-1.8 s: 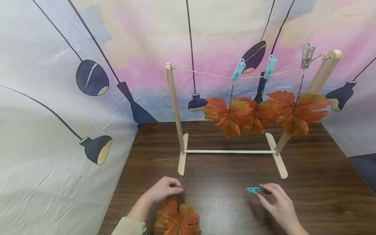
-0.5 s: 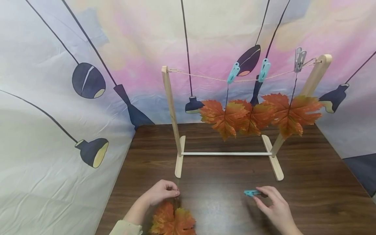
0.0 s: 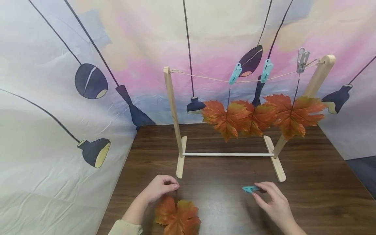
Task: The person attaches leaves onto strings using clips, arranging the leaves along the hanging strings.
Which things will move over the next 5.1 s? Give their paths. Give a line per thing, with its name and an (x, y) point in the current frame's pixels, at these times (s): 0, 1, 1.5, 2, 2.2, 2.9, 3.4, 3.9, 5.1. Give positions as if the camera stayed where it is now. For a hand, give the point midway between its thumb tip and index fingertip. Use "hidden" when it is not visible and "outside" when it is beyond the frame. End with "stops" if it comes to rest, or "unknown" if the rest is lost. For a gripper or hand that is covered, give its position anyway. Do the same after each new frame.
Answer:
orange maple leaf: (177, 217) (158, 214) (155, 218) (154, 217) (155, 217) (157, 217) (157, 213) (158, 212) (159, 206)
teal clothespin: (251, 189) (244, 185) (249, 190) (250, 194) (251, 195) (251, 195) (253, 193) (254, 190) (254, 175)
left hand: (173, 188) (160, 184) (160, 188) (159, 188) (159, 186) (160, 186) (163, 184) (161, 183) (156, 176)
right hand: (251, 191) (243, 187) (248, 191) (249, 195) (249, 196) (250, 196) (252, 194) (254, 190) (254, 175)

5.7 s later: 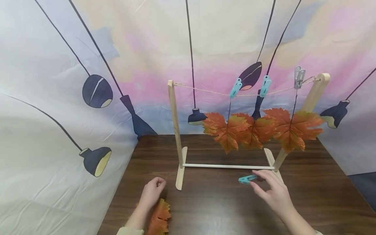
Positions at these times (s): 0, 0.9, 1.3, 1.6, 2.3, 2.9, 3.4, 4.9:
orange maple leaf: (159, 217) (166, 206) (173, 196) (164, 202) (170, 200) (190, 180) (199, 165) (206, 130)
teal clothespin: (247, 179) (233, 149) (224, 140) (228, 150) (228, 142) (222, 123) (220, 106) (208, 83)
left hand: (160, 183) (168, 167) (175, 159) (171, 169) (173, 165) (188, 146) (197, 132) (200, 98)
right hand: (249, 178) (231, 146) (223, 138) (226, 147) (228, 138) (220, 117) (217, 99) (204, 66)

